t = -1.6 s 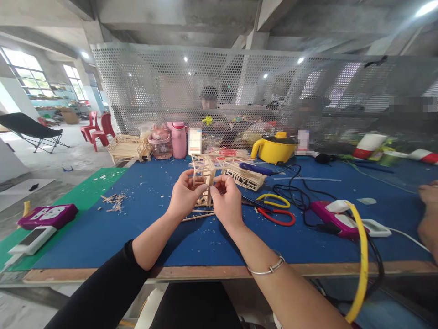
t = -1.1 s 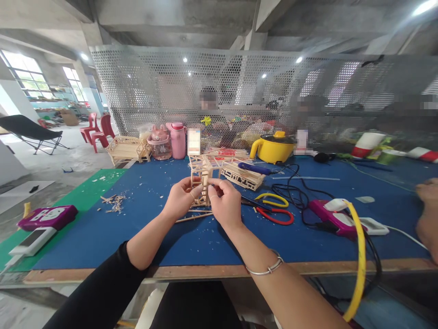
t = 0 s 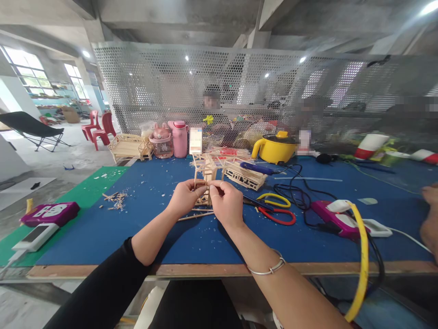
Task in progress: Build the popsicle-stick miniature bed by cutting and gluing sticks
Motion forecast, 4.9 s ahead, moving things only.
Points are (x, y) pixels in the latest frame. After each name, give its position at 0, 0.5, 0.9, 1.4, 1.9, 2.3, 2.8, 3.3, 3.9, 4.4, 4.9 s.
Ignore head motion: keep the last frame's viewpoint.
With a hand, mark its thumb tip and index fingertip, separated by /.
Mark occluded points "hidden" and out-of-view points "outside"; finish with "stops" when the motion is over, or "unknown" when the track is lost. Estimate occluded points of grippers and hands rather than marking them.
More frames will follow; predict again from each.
right hand: (214, 186)/(208, 183) (212, 185)/(206, 181) (209, 180)/(206, 178) (208, 179)/(206, 180) (208, 179)/(206, 180) (209, 182)/(206, 181) (210, 185)/(207, 181) (208, 183)/(206, 183) (210, 188)/(205, 184) (213, 187)/(207, 182) (226, 179)/(220, 173)

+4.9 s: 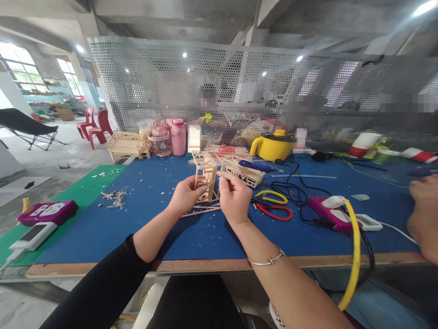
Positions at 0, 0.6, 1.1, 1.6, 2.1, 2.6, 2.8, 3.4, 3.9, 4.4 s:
short wooden stick piece: hidden (214, 214) hidden hidden hidden hidden (237, 208) (215, 196) (192, 166) (203, 178)
left hand: (209, 187)/(206, 180) (211, 185)/(208, 180) (208, 187)/(207, 182) (209, 188)/(206, 179) (196, 184)/(187, 170) (230, 218)/(230, 205) (236, 221)/(238, 207) (212, 195)/(207, 196) (186, 163)/(189, 165) (207, 186)/(206, 173)
right hand: (226, 177)/(220, 171) (219, 174)/(225, 164) (227, 200)/(225, 198) (244, 170)/(251, 150) (242, 159)/(242, 147) (243, 208)/(235, 200) (242, 210)/(238, 212) (238, 197)/(229, 193) (211, 179)/(208, 179) (208, 180)/(207, 179)

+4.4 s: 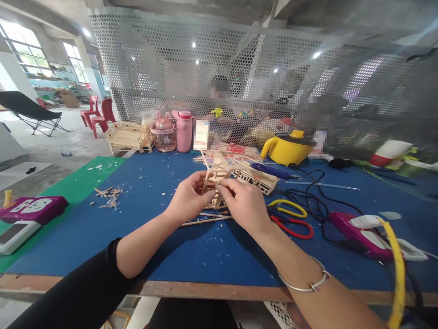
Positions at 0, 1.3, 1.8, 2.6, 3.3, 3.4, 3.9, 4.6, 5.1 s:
short wooden stick piece: (213, 183) (226, 195) (228, 202) (217, 186) (216, 184) (217, 184) (216, 184) stops
left hand: (218, 193)/(216, 176) (234, 209)/(232, 208) (228, 197)/(229, 217) (219, 192)/(219, 181) (219, 185)/(221, 183) (221, 184)/(221, 183) (223, 191)/(221, 182) (219, 189)/(217, 178) (218, 189)/(220, 182)
right hand: (219, 185)/(217, 183) (222, 200)/(219, 190) (247, 188)/(240, 187) (222, 188)/(220, 187) (220, 186)/(218, 188) (220, 188)/(217, 187) (223, 185)/(219, 184) (223, 187)/(221, 181) (221, 184)/(218, 182)

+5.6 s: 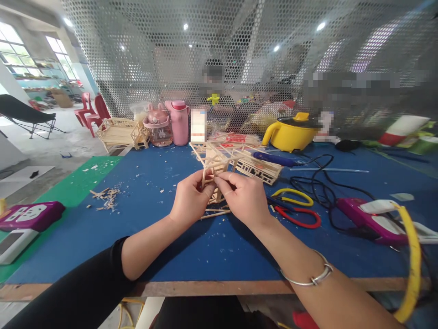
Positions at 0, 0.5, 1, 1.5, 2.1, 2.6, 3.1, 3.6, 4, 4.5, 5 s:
blue hot glue gun: (276, 159) (276, 159) (276, 159) (273, 158) (292, 144) (266, 192) (264, 196) (271, 196) (273, 193) (269, 193) (260, 201)
left hand: (215, 183)/(217, 175) (217, 183)/(216, 178) (219, 188)/(214, 178) (220, 186)/(221, 182) (215, 185)/(215, 182) (215, 188)/(217, 185) (217, 191)/(219, 187) (217, 190)/(219, 185) (218, 190)/(219, 186) (219, 190)/(219, 186) (217, 202)/(224, 198)
right hand: (218, 178)/(214, 176) (225, 181)/(219, 179) (248, 168)/(241, 166) (264, 169)/(267, 158) (272, 155)/(269, 153) (251, 199)/(248, 183) (249, 202)/(247, 188) (253, 200)/(252, 185) (254, 198)/(254, 183) (252, 200)/(252, 186) (248, 209)/(246, 193)

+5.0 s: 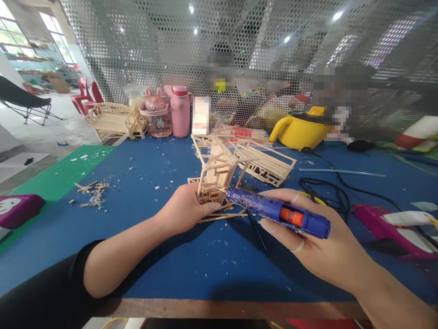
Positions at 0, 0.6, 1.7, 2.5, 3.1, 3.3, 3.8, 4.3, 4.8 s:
popsicle-stick bed frame: (217, 171) (216, 171) (216, 174) (217, 173) (216, 174) (216, 174) (219, 159) (203, 165) (200, 165)
blue hot glue gun: (277, 210) (276, 211) (292, 151) (295, 159) stops
left hand: (221, 206)/(229, 200) (219, 206)/(228, 201) (214, 189)/(210, 180) (215, 186)/(216, 184) (215, 189)/(212, 178) (219, 198)/(215, 177) (200, 163)/(198, 168) (193, 156)/(193, 159) (158, 145)/(170, 146)
right hand: (261, 218)/(258, 198) (260, 218)/(259, 200) (277, 157)/(288, 143) (244, 182)/(240, 185) (234, 194)/(229, 190) (249, 184)/(248, 175) (259, 165)/(257, 154) (229, 184)/(229, 186) (247, 184)/(241, 187)

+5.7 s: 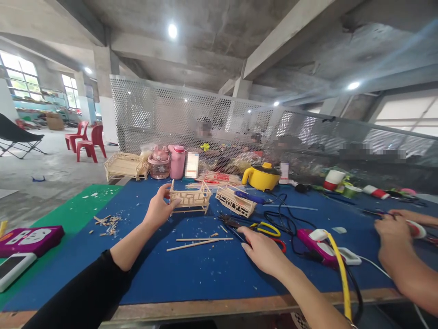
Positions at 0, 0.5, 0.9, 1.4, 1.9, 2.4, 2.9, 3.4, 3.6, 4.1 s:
blue-handled cutting pliers: (236, 234) (236, 234) (236, 234) (236, 234) (240, 235) (277, 211) (281, 210) (277, 210) (273, 209) (247, 212)
left hand: (178, 199)/(172, 186) (178, 201)/(171, 186) (176, 194)/(165, 182) (176, 202)/(170, 185) (177, 196)/(171, 180) (224, 228)/(223, 229) (249, 234)/(244, 235) (255, 236)/(251, 235) (244, 229)/(241, 230) (196, 224)/(201, 225)
right hand: (246, 241)/(237, 229) (241, 238)/(238, 229) (230, 228)/(232, 223) (237, 242)/(240, 238) (244, 240)/(244, 243) (276, 230)/(272, 235) (281, 232)/(276, 237) (278, 232)/(274, 235) (276, 232)/(273, 236) (260, 231)/(260, 234)

